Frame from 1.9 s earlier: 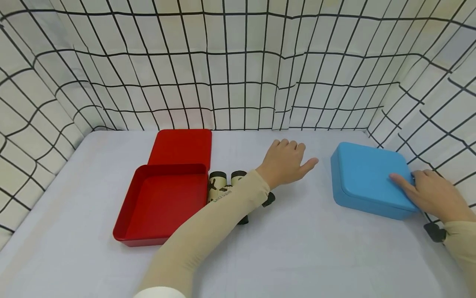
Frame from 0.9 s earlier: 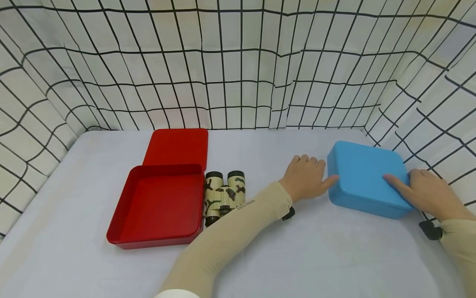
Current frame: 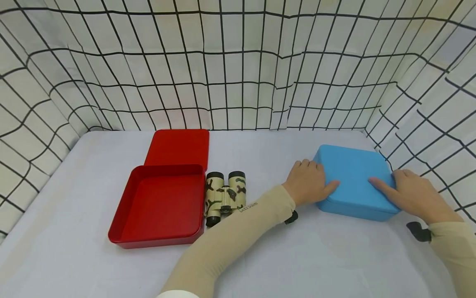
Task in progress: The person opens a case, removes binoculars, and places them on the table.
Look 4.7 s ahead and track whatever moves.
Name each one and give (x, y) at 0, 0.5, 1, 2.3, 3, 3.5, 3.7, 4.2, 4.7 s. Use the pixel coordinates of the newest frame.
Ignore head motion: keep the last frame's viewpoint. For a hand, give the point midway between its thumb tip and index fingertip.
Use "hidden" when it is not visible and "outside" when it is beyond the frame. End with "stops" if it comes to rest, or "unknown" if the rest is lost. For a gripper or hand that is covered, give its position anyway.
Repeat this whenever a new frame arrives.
blue case base: (354, 193) (354, 193) (352, 193) (339, 197) (333, 198) (325, 199) (323, 200) (316, 200) (311, 201)
blue case lid: (357, 177) (357, 177) (355, 178) (341, 181) (334, 182) (325, 183) (323, 184) (316, 185) (310, 186)
left hand: (315, 179) (315, 182) (313, 184) (300, 189) (292, 191) (284, 194) (282, 194) (275, 196) (270, 198)
right hand: (375, 177) (374, 178) (372, 179) (358, 183) (350, 182) (342, 182) (340, 184) (333, 185) (328, 187)

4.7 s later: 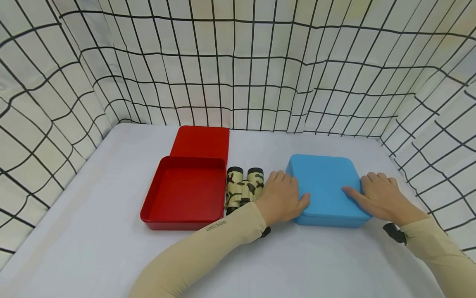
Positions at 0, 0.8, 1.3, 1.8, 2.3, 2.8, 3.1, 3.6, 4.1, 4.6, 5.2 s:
blue case base: (326, 199) (317, 201) (312, 201) (308, 202) stops
blue case lid: (326, 185) (317, 186) (312, 186) (308, 188) stops
left hand: (288, 194) (278, 196) (273, 196) (267, 196) (265, 196) (262, 197) (263, 196) (263, 185) (261, 176) stops
right hand: (344, 188) (334, 188) (329, 189) (324, 190) (323, 191) (320, 191) (321, 190) (320, 180) (321, 168) (322, 170) (323, 173)

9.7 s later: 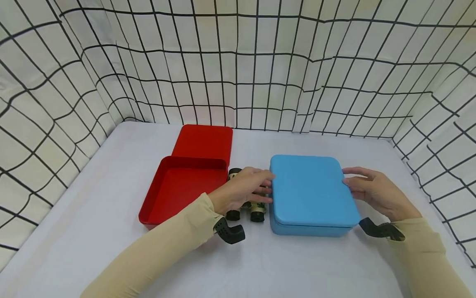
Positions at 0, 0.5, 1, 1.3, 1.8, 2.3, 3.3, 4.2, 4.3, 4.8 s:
blue case lid: (312, 190) (310, 188) (310, 187) (308, 184) (311, 180) (310, 175) (308, 164) (306, 154) (307, 153) (304, 150)
left hand: (264, 176) (262, 176) (262, 176) (260, 173) (262, 169) (261, 165) (260, 154) (260, 146) stops
right hand: (332, 177) (332, 177) (332, 178) (331, 175) (333, 171) (333, 165) (330, 155) (326, 144) (327, 144) (324, 140)

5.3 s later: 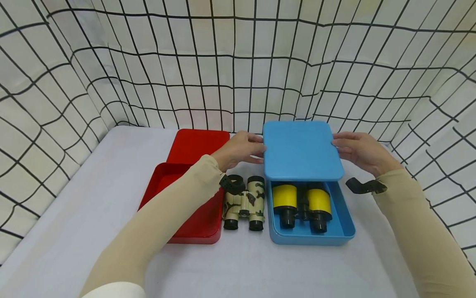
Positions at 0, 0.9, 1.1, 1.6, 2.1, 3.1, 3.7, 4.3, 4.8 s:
blue case lid: (301, 151) (299, 144) (298, 143) (297, 141) (294, 141) (293, 144) (291, 148) (292, 151) (291, 151)
left hand: (256, 143) (255, 138) stops
right hand: (321, 139) (318, 132) (316, 131) (314, 130) (311, 130) (309, 135) (306, 140) stops

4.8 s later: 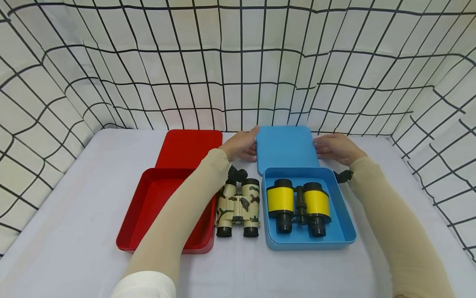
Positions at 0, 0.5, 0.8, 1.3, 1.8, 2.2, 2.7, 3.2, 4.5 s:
left hand: (248, 134) (249, 133) (249, 134) (250, 135) (250, 136) (251, 134) (262, 146) (266, 163) (263, 187)
right hand: (303, 140) (303, 142) (303, 143) (302, 144) (303, 145) (308, 143) (309, 144) (313, 149) (311, 178)

